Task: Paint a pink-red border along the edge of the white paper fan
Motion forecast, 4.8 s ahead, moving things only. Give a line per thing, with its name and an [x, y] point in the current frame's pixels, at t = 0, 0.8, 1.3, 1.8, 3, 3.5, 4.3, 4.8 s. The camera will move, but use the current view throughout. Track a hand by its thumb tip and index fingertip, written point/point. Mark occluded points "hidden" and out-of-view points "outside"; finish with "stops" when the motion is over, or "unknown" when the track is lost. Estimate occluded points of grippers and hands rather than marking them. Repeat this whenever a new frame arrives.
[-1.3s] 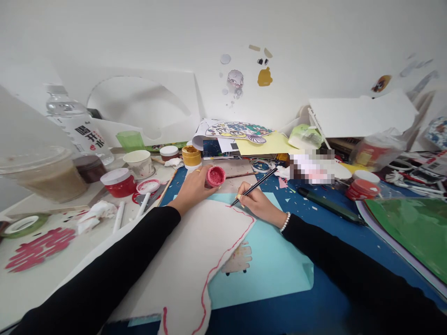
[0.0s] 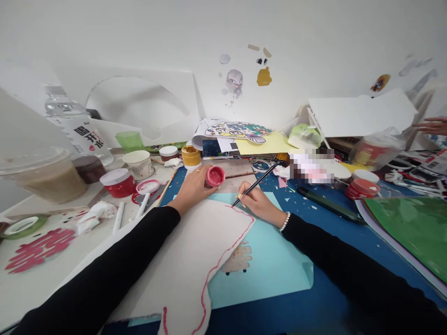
black paintbrush: [254, 185] [255, 184] [254, 185] [264, 178] [243, 184] [243, 183] [256, 176] [255, 182]
right hand: [239, 196]/[241, 199] [240, 196]/[241, 199] [241, 196]/[243, 199] [247, 180]/[247, 184] [233, 184]/[223, 181] [233, 184]/[224, 182] [246, 175]/[237, 172] [246, 174]/[239, 168]

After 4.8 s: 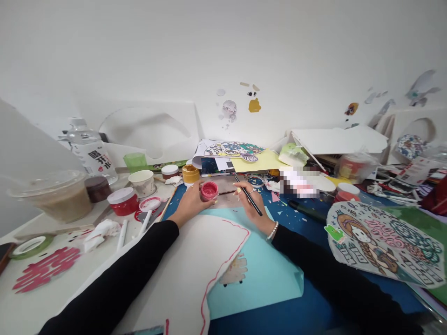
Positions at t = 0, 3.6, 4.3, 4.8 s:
black paintbrush: [249, 197] [273, 176] stops
illustrated paper fan with girl and flowers: [383, 242] [201, 179] stops
left hand: [215, 200]/[205, 183] [137, 181]/[139, 178] [140, 186]/[142, 175] [150, 203]/[144, 170]
right hand: [241, 191]/[234, 185] [257, 191]/[265, 162] [257, 191]/[262, 166] [258, 190]/[262, 166]

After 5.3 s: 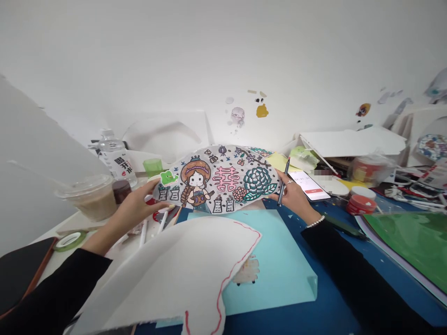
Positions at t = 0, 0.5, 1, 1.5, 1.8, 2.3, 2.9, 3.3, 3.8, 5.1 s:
left hand: [172, 201]/[163, 180] [181, 206]/[168, 182] [191, 192]/[166, 178] [184, 190]/[167, 180] [176, 191]/[168, 183] [165, 186]/[167, 182] [163, 184]/[167, 181] [169, 187]/[167, 185] [166, 182]/[161, 196] [163, 187]/[162, 196]

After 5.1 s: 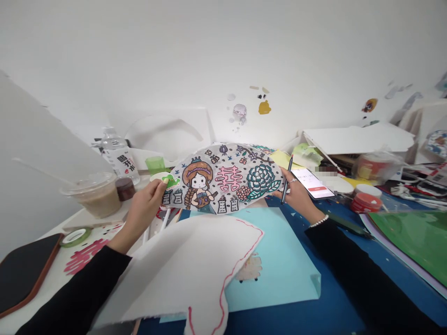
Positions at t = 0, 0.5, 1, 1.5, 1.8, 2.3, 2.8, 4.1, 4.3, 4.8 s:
left hand: [165, 184]/[164, 194] [164, 182]/[163, 193] [176, 194]/[165, 178] [174, 198]/[161, 178] [175, 202]/[164, 179] [176, 202]/[163, 180] [176, 198]/[162, 176] [172, 204]/[158, 182] stops

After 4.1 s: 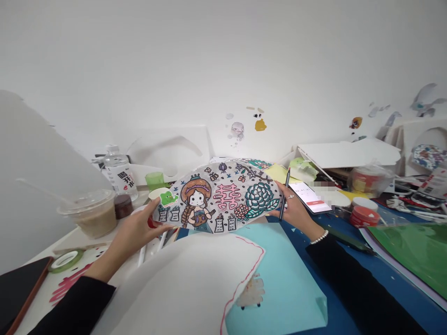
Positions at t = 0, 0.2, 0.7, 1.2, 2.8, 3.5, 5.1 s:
illustrated paper fan with girl and flowers: [221, 197] [222, 198] [222, 198] [222, 198] [221, 147] [227, 147] [240, 162]
left hand: [172, 222]/[159, 199] [172, 222]/[158, 199] [174, 223]/[161, 201] [174, 223]/[161, 201] [177, 173]/[172, 177] [203, 165]/[199, 171] [215, 161]/[215, 164]

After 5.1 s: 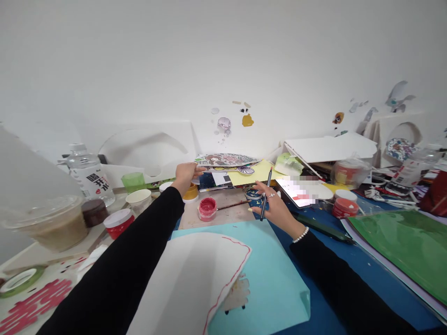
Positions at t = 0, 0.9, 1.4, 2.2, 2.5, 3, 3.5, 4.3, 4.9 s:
black paintbrush: [266, 194] [275, 202] [281, 194] [260, 205] [255, 207] [250, 206] [245, 210] stops
white paper fan with pink-red border: [180, 283] [180, 283] [175, 294] [192, 293] [200, 292] stops
left hand: [198, 159]/[199, 162] [157, 208]/[146, 197] [161, 243]/[151, 235] [188, 213]/[187, 214] [218, 230]/[210, 238] stops
right hand: [253, 208]/[255, 181] [265, 196]/[256, 189] [274, 187]/[265, 185] [247, 210]/[250, 213] [242, 214]/[242, 218] [233, 217]/[240, 221] [232, 222]/[238, 226] stops

